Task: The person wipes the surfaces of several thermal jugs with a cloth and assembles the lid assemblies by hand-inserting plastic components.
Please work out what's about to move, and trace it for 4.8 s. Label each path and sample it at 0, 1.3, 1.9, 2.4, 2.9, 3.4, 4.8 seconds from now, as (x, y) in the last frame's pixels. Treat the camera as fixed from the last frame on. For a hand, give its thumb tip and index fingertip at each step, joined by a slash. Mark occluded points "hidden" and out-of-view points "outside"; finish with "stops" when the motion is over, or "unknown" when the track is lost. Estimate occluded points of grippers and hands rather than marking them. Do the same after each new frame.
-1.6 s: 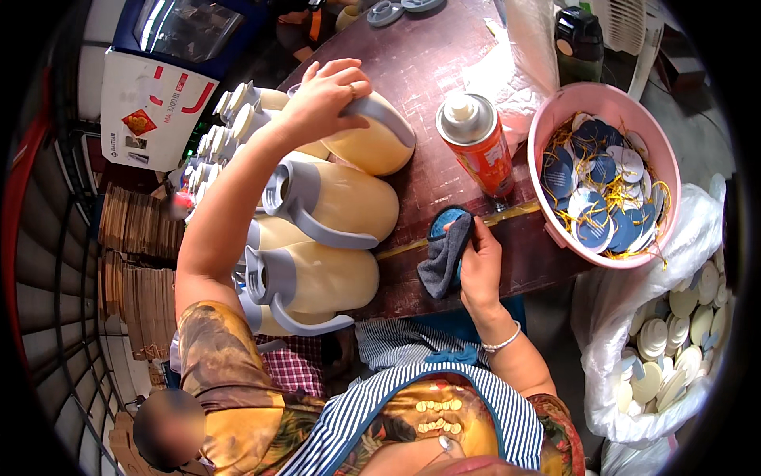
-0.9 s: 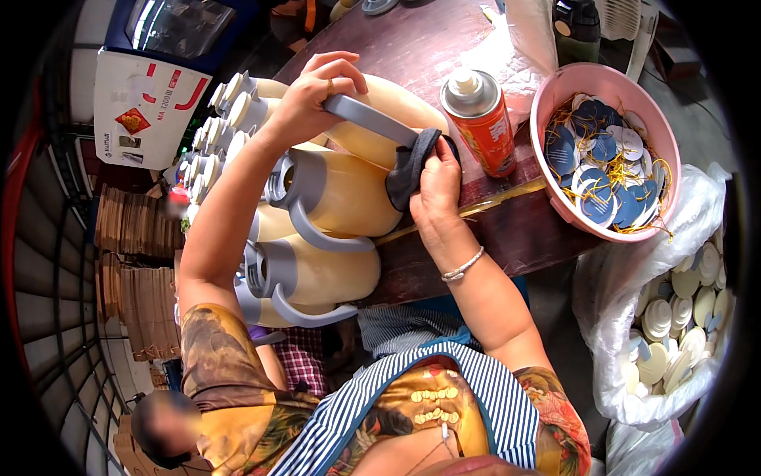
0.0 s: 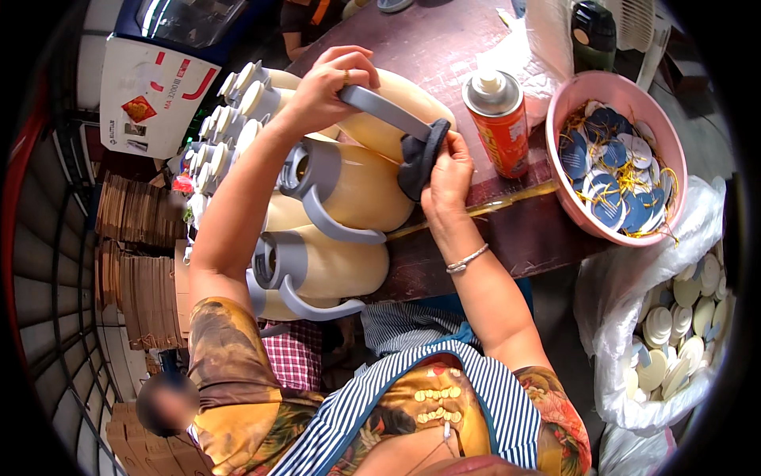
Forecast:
cream thermal jug with grey handle: (390, 114) (389, 121) (397, 133) (383, 134) (405, 135) (426, 130) (426, 130)
blue-grey wiping cloth: (421, 159) (434, 154) (433, 161) (466, 158) (463, 180) (493, 214) (488, 226)
left hand: (364, 103)/(360, 95) (372, 98)/(373, 89) (394, 111)/(400, 104) (393, 104)/(407, 86) (382, 120)/(428, 97) (274, 313)/(262, 296) (360, 309)/(361, 290)
right hand: (439, 129)/(433, 125) (443, 120)/(437, 114) (424, 139)/(423, 122) (406, 124)/(412, 100) (448, 186)/(449, 169) (519, 245)/(513, 216) (633, 149)/(629, 133)

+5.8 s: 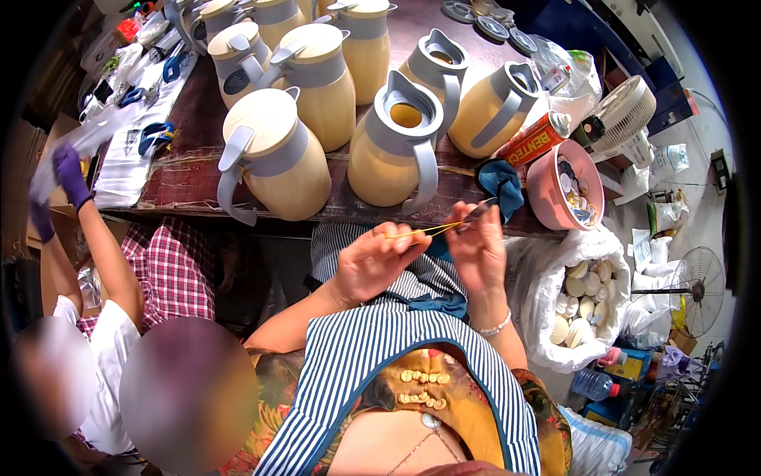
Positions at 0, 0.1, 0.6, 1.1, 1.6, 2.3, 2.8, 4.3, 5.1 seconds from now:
cream thermal jug with grey handle: (394, 145) (394, 145) (394, 145) (394, 145) (402, 173) (433, 205) (403, 241) (184, 155) (177, 146)
lidded cream thermal jug: (319, 88) (319, 88) (319, 88) (319, 88) (319, 88) (319, 88) (319, 88) (319, 88) (235, 110)
lidded cream thermal jug: (364, 51) (364, 51) (364, 51) (364, 51) (364, 51) (364, 51) (364, 51) (371, 44) (296, 72)
round blue tag with yellow string: (478, 213) (437, 213) (430, 148) (389, 143) (404, 164) (424, 196) hidden hidden hidden
cream jug lid with grey lever: hidden hidden hidden hidden hidden (530, 223) (463, 235) (146, 130) (143, 116)
left hand: (391, 229)/(387, 245) (369, 219)/(369, 232) (417, 164)/(416, 138) (409, 150)/(394, 125) (367, 181)/(356, 155) (435, 233)/(415, 207) (429, 242)/(411, 210) (160, 170)/(148, 183) (257, 173)/(261, 159)
right hand: (482, 215)/(481, 211) (447, 219)/(447, 217) (444, 152)/(456, 137) (404, 145)/(422, 134) (581, 263)/(590, 262) (562, 218)/(553, 181) (469, 265)/(443, 203) outside (384, 14)/outside

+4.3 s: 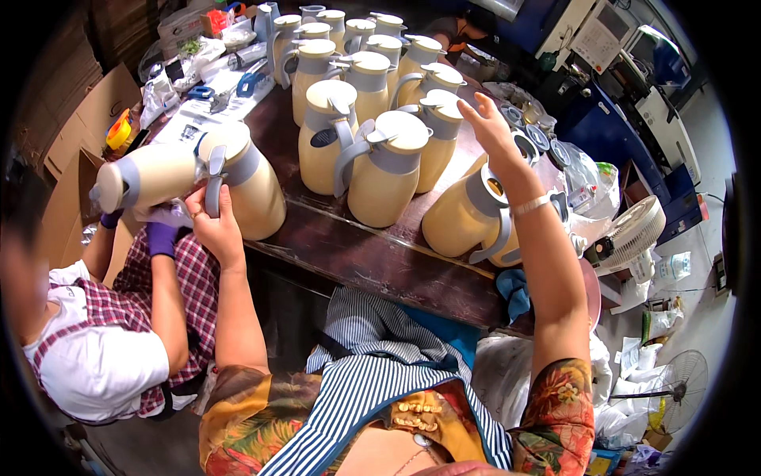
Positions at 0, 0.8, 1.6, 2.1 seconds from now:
cream thermal jug with grey handle: (466, 214) (466, 214) (478, 236) (457, 256)
lidded cream thermal jug: (386, 170) (311, 162) (332, 174) (332, 174)
lidded cream thermal jug: (436, 139) (361, 140) stops
left hand: (225, 187)/(209, 192) (309, 225)/(318, 215) (514, 296)/(511, 252) (435, 273)/(432, 258)
right hand: (455, 106)/(475, 99) (457, 116)/(476, 97) (593, 221)/(594, 222) (568, 297)/(571, 292)

